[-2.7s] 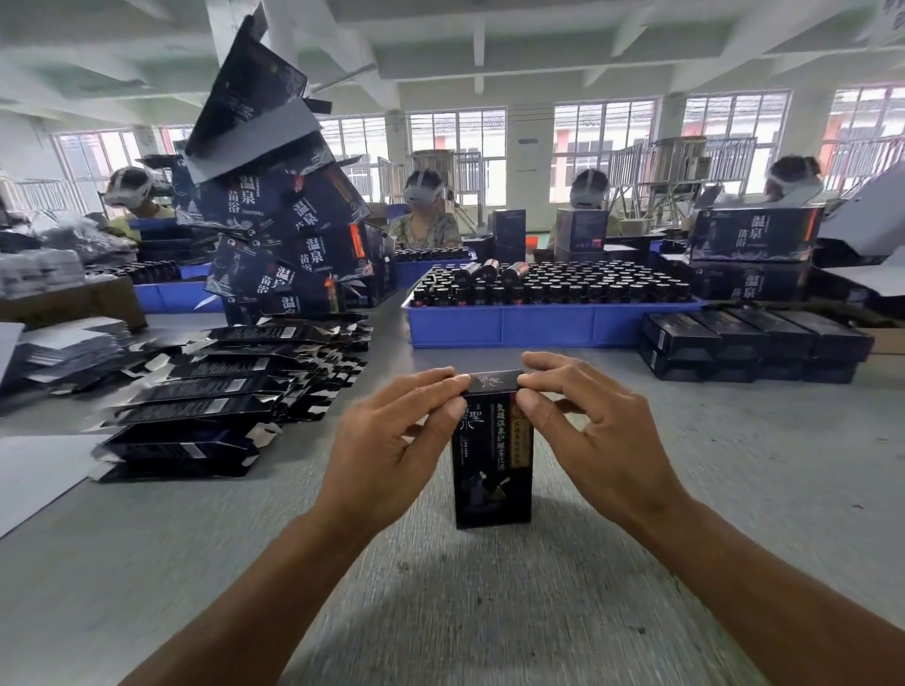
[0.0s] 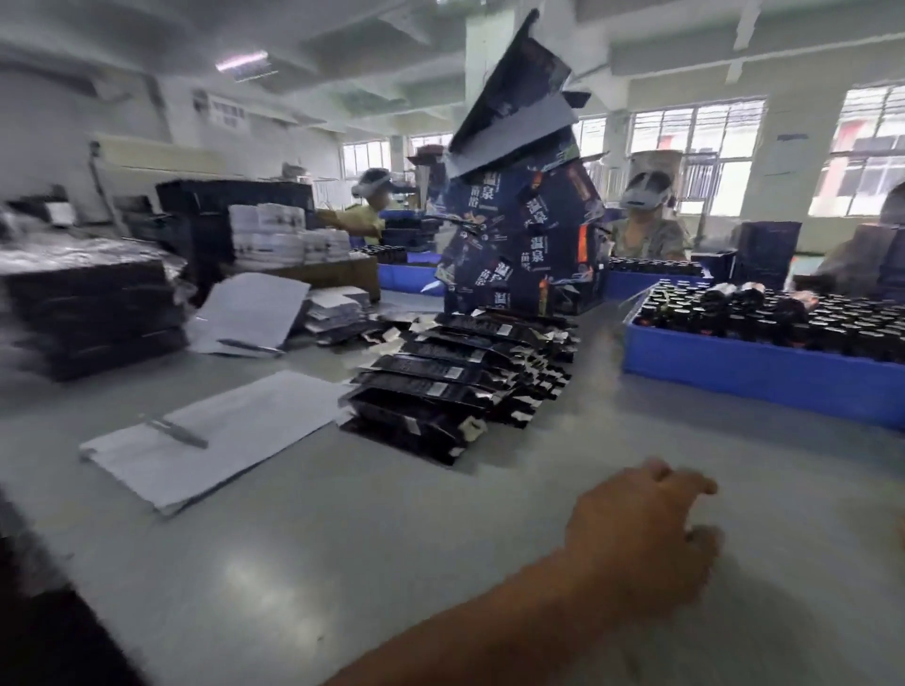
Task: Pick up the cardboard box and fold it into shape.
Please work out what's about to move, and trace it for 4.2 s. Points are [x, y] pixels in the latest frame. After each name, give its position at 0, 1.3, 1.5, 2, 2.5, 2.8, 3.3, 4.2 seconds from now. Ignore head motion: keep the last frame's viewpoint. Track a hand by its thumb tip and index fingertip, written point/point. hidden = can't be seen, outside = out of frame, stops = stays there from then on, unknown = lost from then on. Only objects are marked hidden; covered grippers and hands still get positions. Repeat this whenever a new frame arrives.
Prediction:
dark printed cardboard box: [413, 419] [648, 522] [701, 546] [715, 543] [736, 524] [745, 524] [772, 520] [757, 508]

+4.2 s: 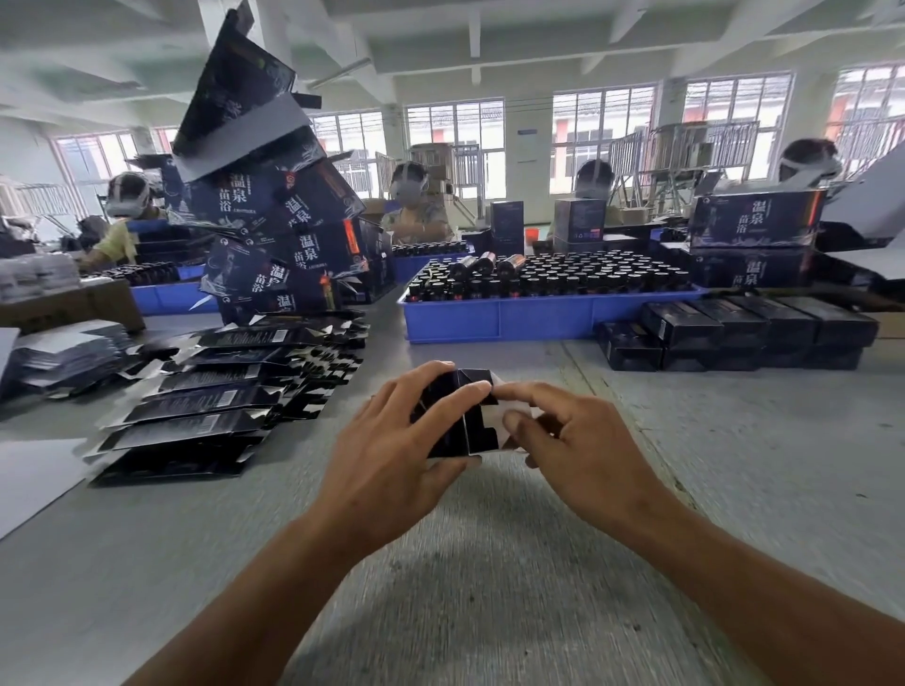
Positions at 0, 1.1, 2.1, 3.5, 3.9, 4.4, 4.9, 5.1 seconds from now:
dark printed cardboard box: [445, 416] [448, 411] [463, 422] [494, 437] [488, 438] [485, 444] stops
left hand: [471, 466]/[472, 383] [474, 451]/[473, 392] [500, 468]/[470, 372] [471, 435]/[443, 368] [455, 407]/[452, 357] [454, 409]/[459, 372] [447, 397]/[461, 376] [449, 393]/[462, 373]
right hand: [505, 412]/[485, 382] [506, 406]/[495, 370] [496, 416]/[496, 404] [512, 414]/[525, 370] [508, 412]/[522, 364] [527, 377]/[501, 356] [523, 381]/[524, 344] [528, 369]/[514, 346]

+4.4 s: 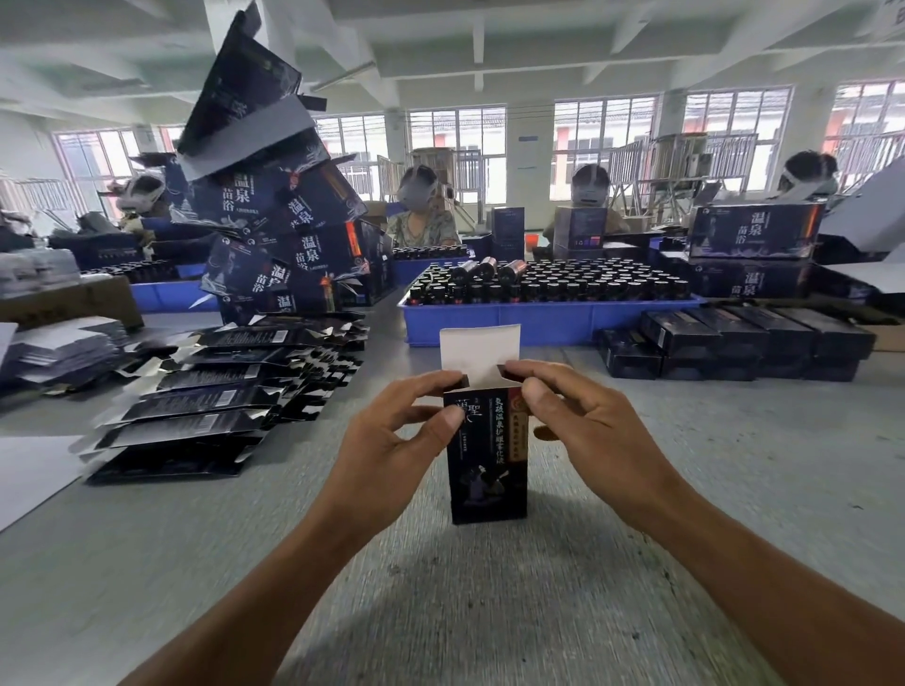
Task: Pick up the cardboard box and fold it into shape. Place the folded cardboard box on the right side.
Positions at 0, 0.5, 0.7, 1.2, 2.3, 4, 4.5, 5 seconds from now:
dark printed cardboard box: [486, 450] [489, 452] [489, 452] [490, 449] [472, 424] hidden hidden hidden
left hand: [456, 414]/[461, 377] [450, 402]/[463, 381] [451, 398]/[464, 378] [449, 390]/[445, 366] [451, 425]/[437, 359] unknown
right hand: [529, 383]/[504, 362] [525, 387]/[527, 350] [532, 375]/[517, 353] [528, 387]/[521, 373] [480, 475]/[490, 377] unknown

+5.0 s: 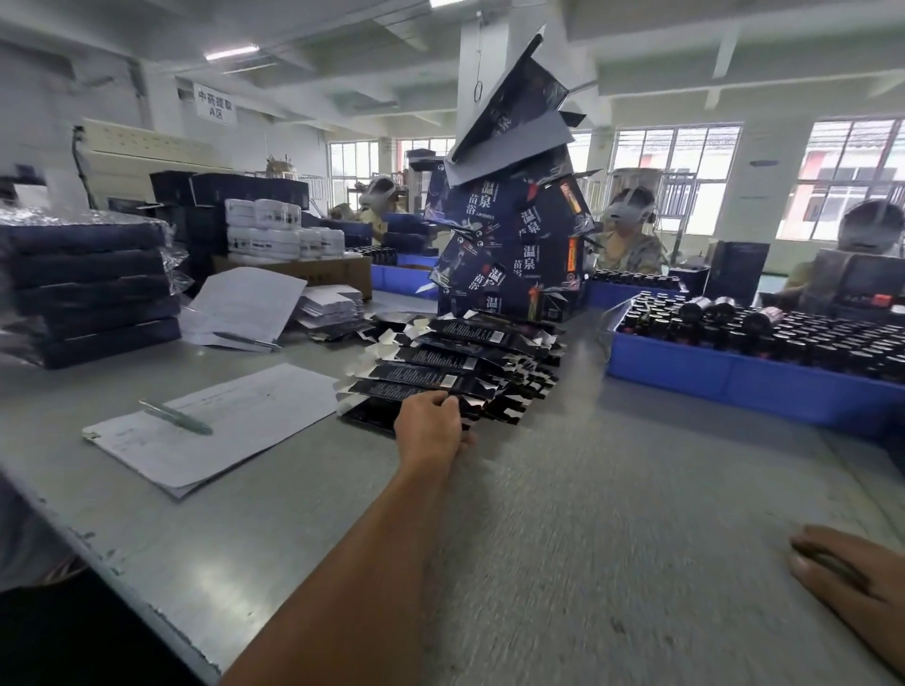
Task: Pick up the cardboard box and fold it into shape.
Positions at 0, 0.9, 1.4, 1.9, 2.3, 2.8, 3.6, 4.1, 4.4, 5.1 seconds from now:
dark printed cardboard box: hidden [734, 516] [720, 541] [718, 502] [732, 496] [742, 495] [741, 489] [737, 486] [737, 486] [729, 488]

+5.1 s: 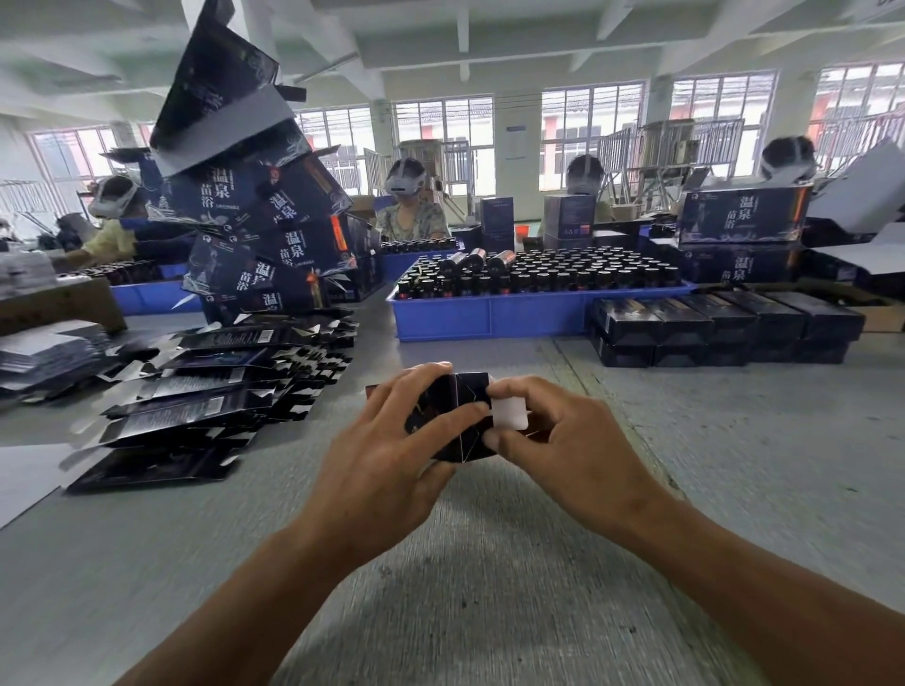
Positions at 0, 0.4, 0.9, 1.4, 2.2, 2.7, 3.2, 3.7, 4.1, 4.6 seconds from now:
dark printed cardboard box: [443, 416] [438, 408] [453, 413] [460, 417] [481, 382] [467, 436] [478, 442] stops
left hand: [449, 470]/[472, 405] [447, 454]/[463, 395] [465, 465]/[448, 354] [473, 463]/[462, 361] [440, 418]/[415, 340] [444, 413]/[410, 352] [457, 427]/[447, 361] [429, 392]/[447, 374] [427, 393]/[449, 375] [425, 385]/[447, 380]
right hand: [486, 432]/[483, 386] [501, 438]/[487, 358] [491, 412]/[485, 394] [494, 412]/[487, 405] [502, 436]/[504, 392] [498, 409]/[508, 373] [512, 402]/[517, 359] [518, 384]/[489, 352] [513, 381]/[515, 354] [514, 376]/[500, 356]

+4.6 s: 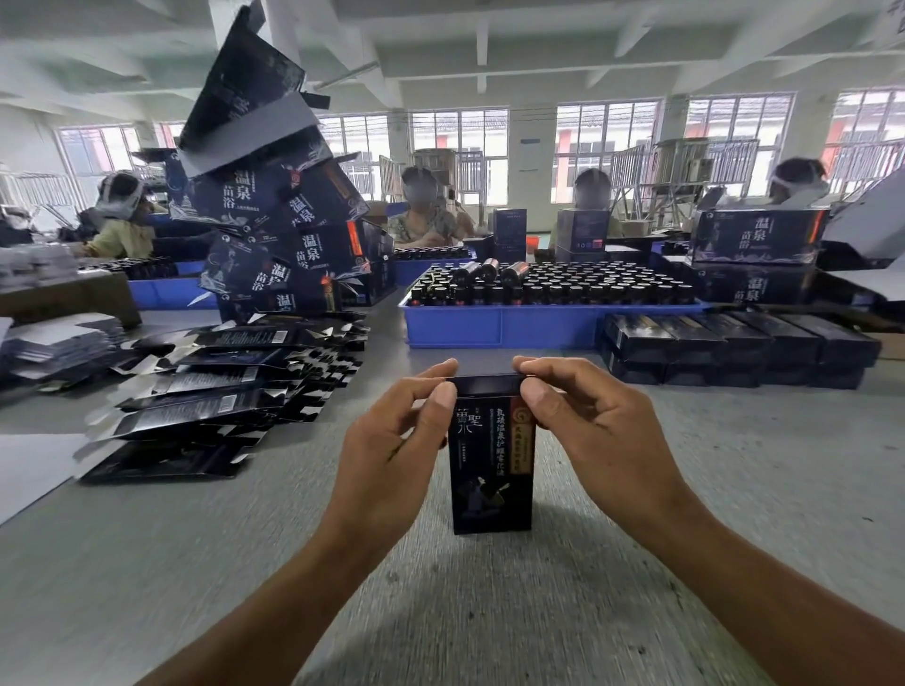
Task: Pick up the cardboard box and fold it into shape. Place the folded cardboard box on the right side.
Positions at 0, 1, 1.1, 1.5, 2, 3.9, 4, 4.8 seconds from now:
dark printed cardboard box: [491, 454] [497, 453] [496, 453] [483, 435] [488, 425] hidden hidden [593, 361]
dark printed cardboard box: [165, 460] [165, 460] [165, 460] [165, 460] [165, 460] [165, 460] [165, 460] [349, 471]
left hand: [442, 392]/[462, 389] [457, 408]/[469, 386] [465, 418]/[473, 386] [459, 437]/[445, 362] [470, 431]/[443, 361] unknown
right hand: [530, 388]/[517, 367] [531, 395]/[519, 372] [531, 396]/[517, 373] [494, 457]/[495, 373] [487, 499]/[481, 417] unknown

